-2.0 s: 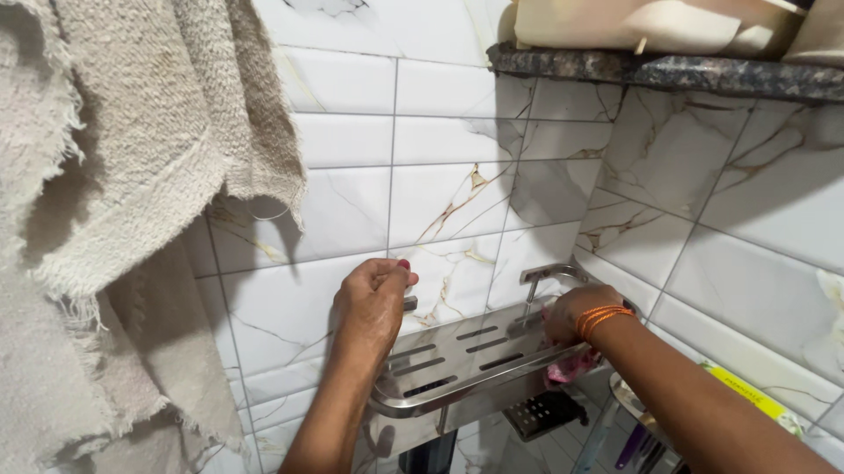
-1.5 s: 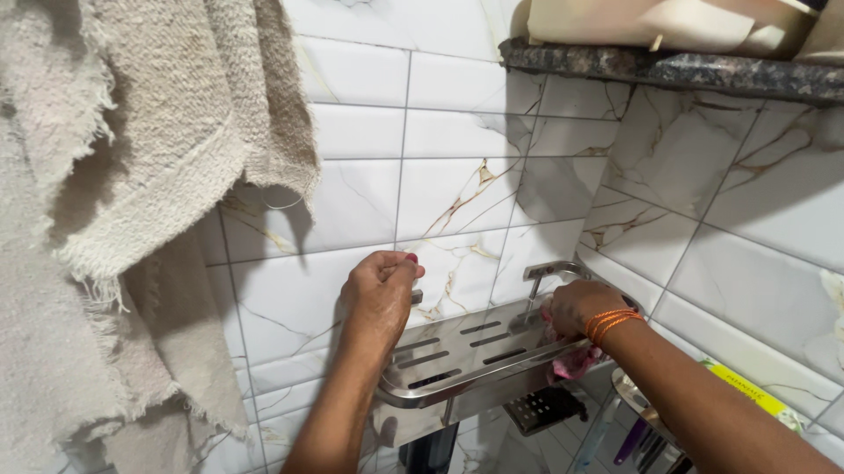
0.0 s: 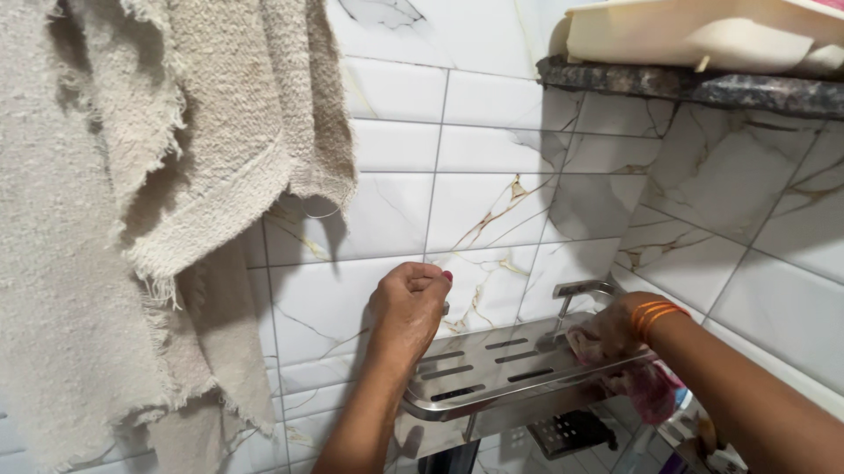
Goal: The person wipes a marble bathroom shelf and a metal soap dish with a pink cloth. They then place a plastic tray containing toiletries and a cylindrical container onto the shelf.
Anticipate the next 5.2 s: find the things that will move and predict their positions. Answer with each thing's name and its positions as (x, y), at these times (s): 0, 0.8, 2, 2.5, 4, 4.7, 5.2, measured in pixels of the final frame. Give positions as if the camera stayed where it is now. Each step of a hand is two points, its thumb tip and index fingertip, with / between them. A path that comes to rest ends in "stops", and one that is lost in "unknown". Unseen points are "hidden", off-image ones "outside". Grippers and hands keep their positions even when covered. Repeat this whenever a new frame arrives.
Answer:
pink cloth: (630, 378) (631, 373) (600, 312) (566, 348) (470, 371) (341, 307) (443, 390)
left hand: (449, 277)/(442, 279) (451, 277)/(442, 274) (449, 278)/(441, 274) (453, 280)/(442, 272) (367, 330)/(377, 322) (361, 320)/(323, 248) (451, 383)/(439, 381)
right hand: (617, 349)/(621, 347) (616, 356)/(635, 351) (605, 309)/(610, 292) (584, 342)/(596, 347) (480, 376)/(494, 368) (510, 275)/(411, 290) (506, 293)/(497, 303)

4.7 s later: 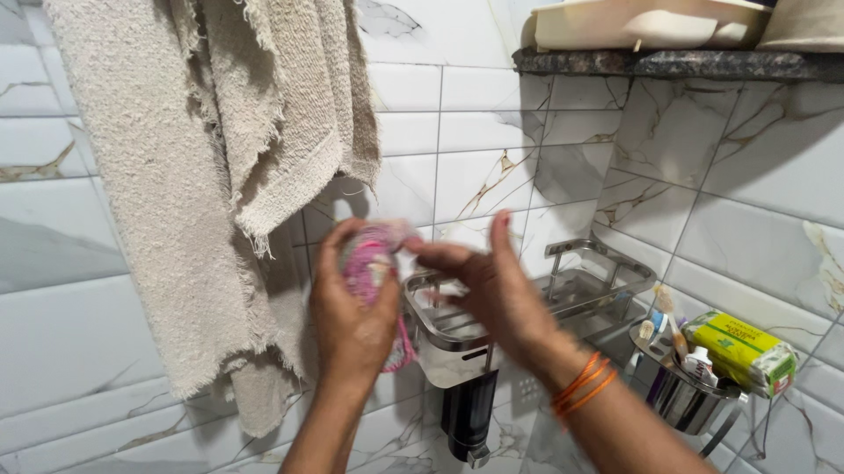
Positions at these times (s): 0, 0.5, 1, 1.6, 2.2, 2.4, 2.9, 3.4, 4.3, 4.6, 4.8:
pink cloth: (374, 267) (462, 331) (431, 310) (456, 329) (433, 311) (433, 310) (485, 313) (587, 307) (512, 355) (541, 342) (496, 357)
left hand: (392, 274)/(353, 222) (469, 323)/(458, 326) (420, 289)/(423, 289) (463, 325)/(454, 330) (423, 297)/(428, 295) (429, 300)/(430, 295) (493, 300)/(486, 293) (512, 265)/(490, 275) (489, 281)/(486, 279) stops
right hand: (509, 224)/(427, 252) (505, 248)/(497, 262) (498, 246)/(496, 272) (502, 247)/(493, 271) (501, 247)/(492, 272) (501, 249)/(494, 274) (526, 318)/(500, 272) (571, 311)/(591, 277) (540, 382)/(515, 343) (563, 383)/(538, 335) (529, 399)/(495, 351)

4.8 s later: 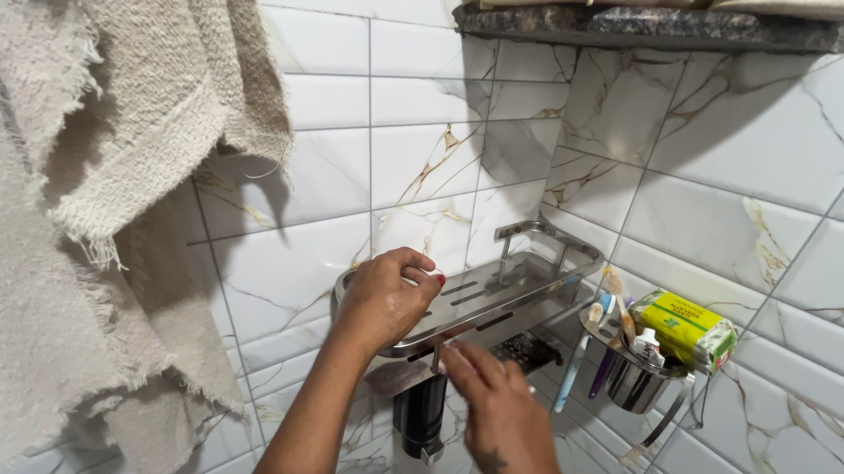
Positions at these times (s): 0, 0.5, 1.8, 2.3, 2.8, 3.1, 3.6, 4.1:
pink cloth: (446, 355) (535, 327) (526, 265) (463, 317) (412, 371) (425, 353) (512, 255) (427, 395)
left hand: (435, 281)/(427, 271) (436, 282)/(426, 272) (428, 271)/(417, 269) (420, 263)/(412, 259) (399, 255)/(403, 231) (410, 265)/(407, 243) (411, 260)/(406, 246) (419, 260)/(412, 256)
right hand: (481, 399)/(444, 349) (533, 328)/(540, 308) (529, 270)/(524, 278) (456, 294)/(463, 295) (392, 341)/(392, 333) (439, 329)/(430, 325) (522, 258)/(530, 234) (442, 388)/(448, 361)

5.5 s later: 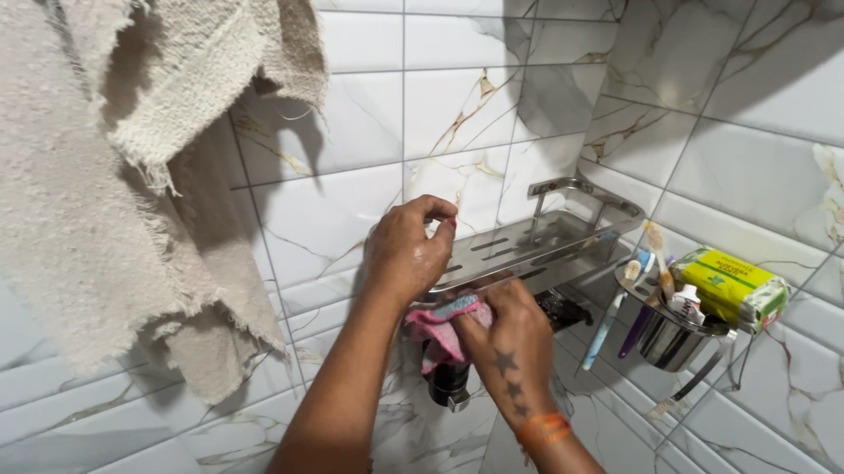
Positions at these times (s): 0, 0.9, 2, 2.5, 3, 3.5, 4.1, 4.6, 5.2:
pink cloth: (446, 327) (449, 339) (550, 277) (436, 331) (456, 281) (428, 274) (432, 277) (400, 247) (456, 190)
left hand: (449, 223)/(451, 213) (456, 232)/(450, 219) (438, 227)/(449, 219) (435, 224)/(434, 200) (469, 271)/(456, 259) (430, 266)/(419, 272) (420, 270)/(428, 266) (387, 241)/(397, 226) (440, 173)/(446, 160)
right hand: (458, 310)/(470, 295) (470, 323)/(473, 305) (581, 248)/(580, 236) (452, 286)/(439, 263) (520, 204)/(505, 212) (504, 253)/(508, 267) (501, 256)/(503, 266) (501, 255)/(501, 261) (463, 231)/(474, 166)

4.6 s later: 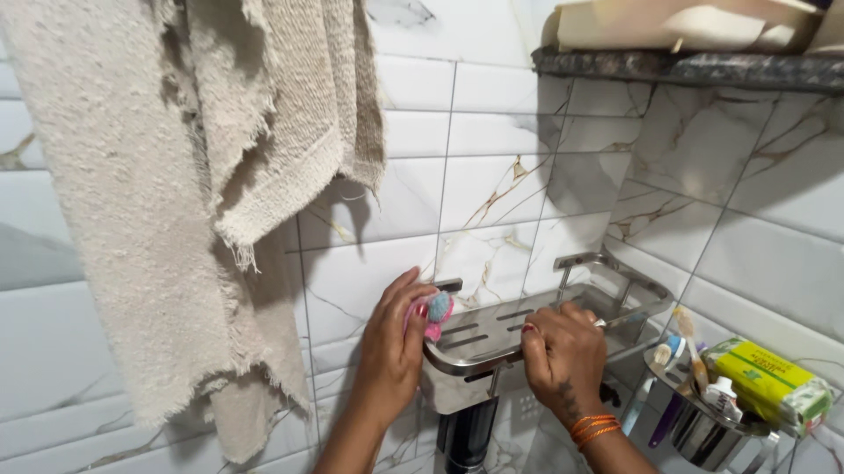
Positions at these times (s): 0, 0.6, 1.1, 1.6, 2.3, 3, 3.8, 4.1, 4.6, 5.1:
pink cloth: (433, 313) (490, 264) (620, 256) (630, 293) (627, 317) (457, 287) (378, 341) (402, 353) (403, 385) (452, 397)
left hand: (421, 307)/(431, 292) (477, 247)/(481, 234) (497, 281)/(475, 268) (489, 295)/(470, 285) (487, 292)/(470, 286) (457, 269)/(439, 247) (366, 377)/(376, 332) (381, 372)/(405, 326) (399, 412)/(400, 359) (413, 421)/(423, 378)
right hand: (529, 328)/(528, 333) (497, 306)/(509, 244) (634, 244)/(627, 241) (629, 273)/(634, 270) (617, 298)/(636, 309) (464, 280)/(450, 264) (497, 276)/(510, 274) (499, 274)/(512, 278) (496, 280)/(511, 285) (492, 290)/(510, 293)

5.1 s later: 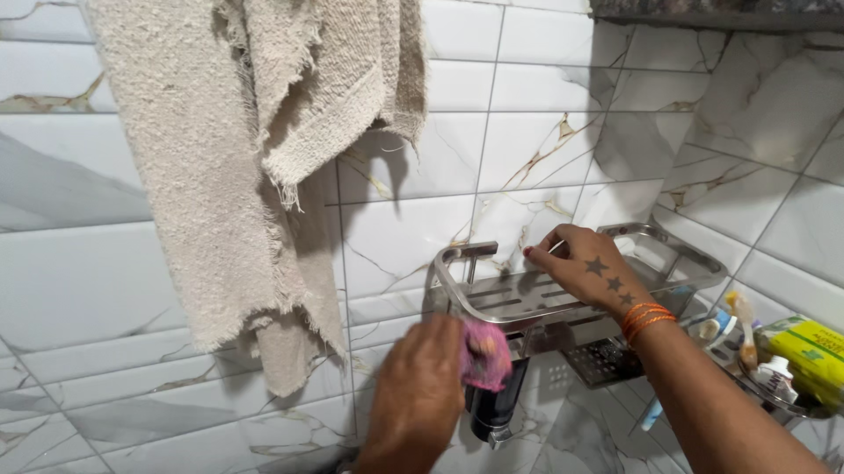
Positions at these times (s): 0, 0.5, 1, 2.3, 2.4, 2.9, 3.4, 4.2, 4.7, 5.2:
pink cloth: (483, 354) (457, 368) (481, 357) (452, 372) (501, 385) (440, 367) (429, 302) (451, 315) (476, 203) (487, 291)
left hand: (443, 373)/(455, 333) (512, 391)/(495, 345) (457, 377)/(455, 354) (439, 376)/(453, 361) (478, 388)/(495, 375) (425, 358)/(439, 349) (434, 303)/(437, 288) (418, 322)/(443, 316) (444, 169)/(498, 182) (466, 221)/(481, 214)
right hand: (528, 253)/(547, 258) (526, 246)/(546, 259) (530, 235)/(548, 259) (534, 221)/(539, 256) (532, 226)/(543, 259) (530, 235)/(545, 255) (527, 236)/(542, 258) (533, 248)/(545, 262) (478, 228)/(467, 173) (479, 301)/(479, 296)

